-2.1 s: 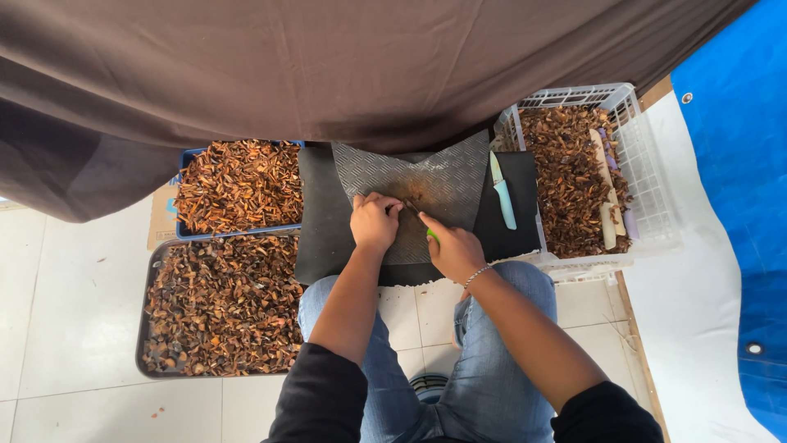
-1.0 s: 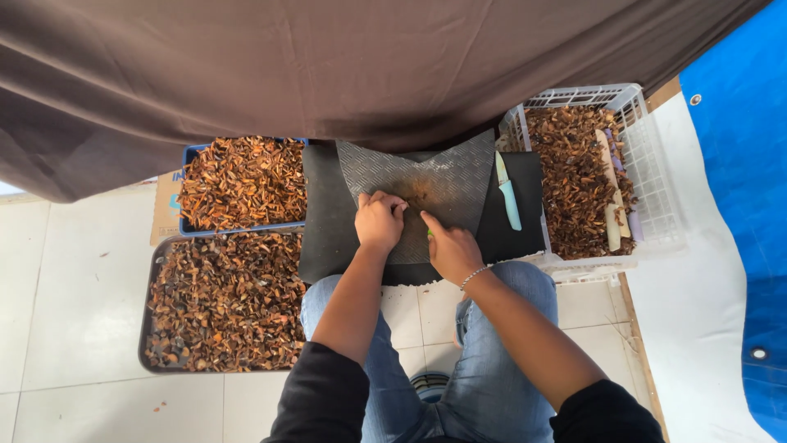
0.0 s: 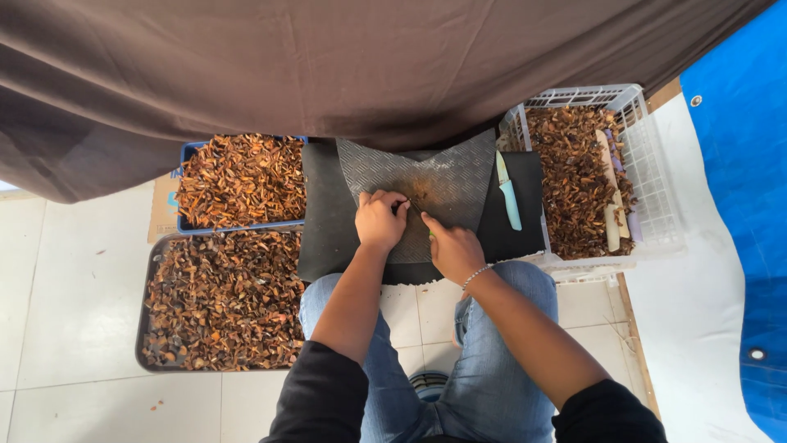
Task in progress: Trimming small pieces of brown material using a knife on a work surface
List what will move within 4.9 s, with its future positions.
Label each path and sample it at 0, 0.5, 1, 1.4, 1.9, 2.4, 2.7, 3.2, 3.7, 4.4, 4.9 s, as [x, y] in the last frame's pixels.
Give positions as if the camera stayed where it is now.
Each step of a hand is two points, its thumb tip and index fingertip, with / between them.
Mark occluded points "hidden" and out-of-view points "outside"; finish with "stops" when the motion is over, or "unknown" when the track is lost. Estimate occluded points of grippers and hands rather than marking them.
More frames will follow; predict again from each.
green-handled paring knife: [422, 215] [422, 216] [422, 214] [420, 214] [420, 214] [441, 208] [425, 213] [440, 207] stops
small brown piece: [407, 204] [404, 206] [404, 203] [404, 204] [404, 203] [406, 201] [406, 203] [409, 198] [400, 194] [387, 190] [278, 158]
left hand: [406, 207]/[403, 204] [404, 207]/[400, 205] [403, 208]/[401, 206] [403, 208]/[401, 207] [403, 208]/[400, 206] [401, 207]/[401, 204] [403, 209]/[401, 206] [406, 207]/[409, 198] [409, 212]/[407, 205] [387, 192]/[382, 189] [281, 155]/[276, 158]
right hand: [433, 239]/[423, 214] [433, 240]/[423, 213] [434, 240]/[423, 214] [433, 241]/[421, 215] [432, 240]/[420, 217] [447, 234]/[439, 209] [435, 237]/[424, 212] [444, 226]/[437, 203] [444, 227]/[444, 195] [447, 228]/[449, 199] [444, 221]/[444, 193]

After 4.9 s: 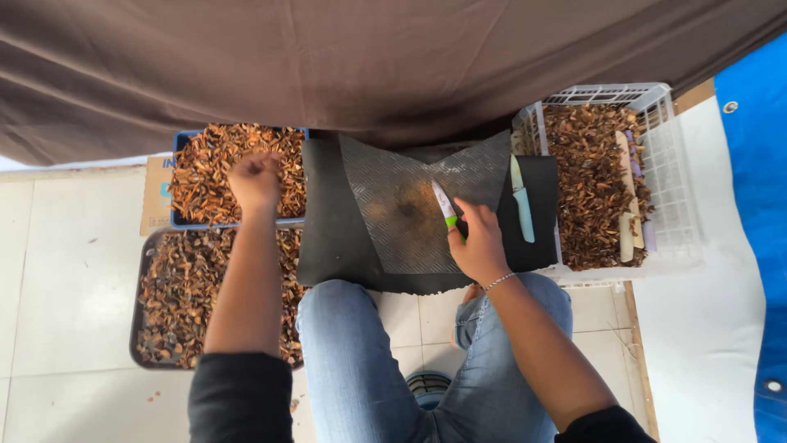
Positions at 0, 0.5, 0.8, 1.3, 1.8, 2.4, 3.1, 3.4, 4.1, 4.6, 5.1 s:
left hand: [281, 153]/[274, 157] [234, 159]/[231, 163] [291, 250]/[278, 232] [288, 276]/[281, 266] [282, 280]/[278, 276] [264, 277]/[257, 279] [278, 268]/[270, 254] [284, 252]/[272, 236] [289, 258]/[280, 251] [269, 268]/[264, 268] [283, 246]/[281, 240]
right hand: [453, 230]/[454, 201] [451, 229]/[451, 201] [450, 229]/[451, 201] [452, 230]/[452, 202] [451, 230]/[450, 204] [453, 236]/[454, 213] stops

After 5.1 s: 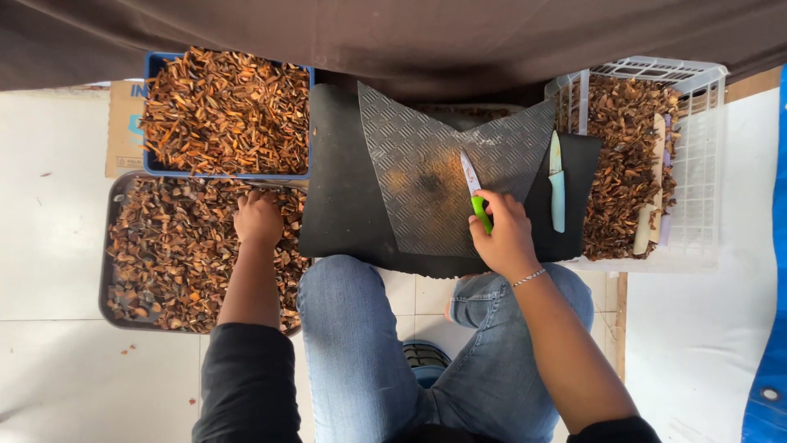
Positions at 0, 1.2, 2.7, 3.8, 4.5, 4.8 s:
green-handled paring knife: [475, 194] [459, 223] [455, 214] [453, 209] stops
left hand: [276, 206]/[274, 198] [436, 176]/[436, 174] [423, 187]/[419, 182] stops
right hand: [474, 222]/[476, 197] [466, 238]/[461, 222] [461, 235]/[459, 207] [457, 236]/[451, 207] stops

